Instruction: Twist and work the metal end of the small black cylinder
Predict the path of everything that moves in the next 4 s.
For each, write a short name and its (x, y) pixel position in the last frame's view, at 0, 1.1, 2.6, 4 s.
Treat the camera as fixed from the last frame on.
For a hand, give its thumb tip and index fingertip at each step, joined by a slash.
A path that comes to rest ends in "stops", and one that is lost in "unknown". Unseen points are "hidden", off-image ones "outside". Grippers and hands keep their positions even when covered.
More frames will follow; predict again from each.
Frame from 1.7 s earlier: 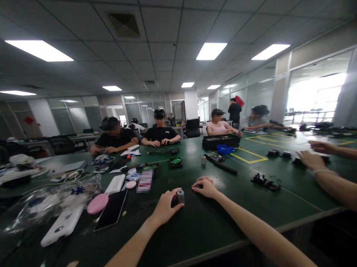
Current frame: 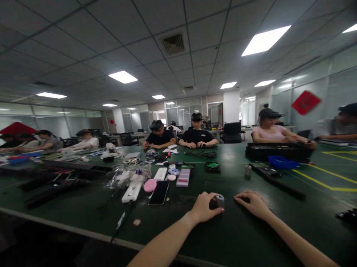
left hand: (225, 214)/(220, 198) (227, 215)/(221, 199) (227, 211)/(218, 198) (223, 203)/(217, 197)
right hand: (237, 199)/(235, 199) (236, 197)/(235, 195) (231, 198)/(231, 197) (233, 190)/(239, 190)

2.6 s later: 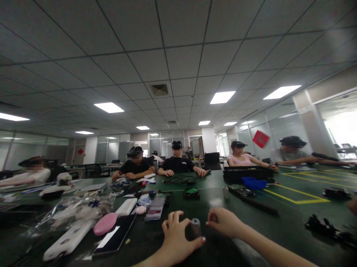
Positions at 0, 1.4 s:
left hand: (203, 240)/(193, 225) (198, 226)/(192, 222)
right hand: (209, 222)/(209, 221) (210, 212)/(217, 213)

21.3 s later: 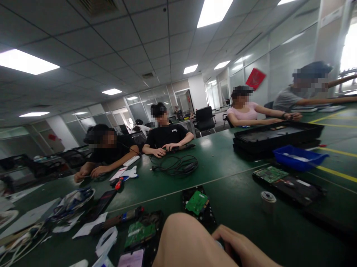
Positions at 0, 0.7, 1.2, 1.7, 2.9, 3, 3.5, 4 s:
right hand: outside/(213, 249) outside outside outside unknown

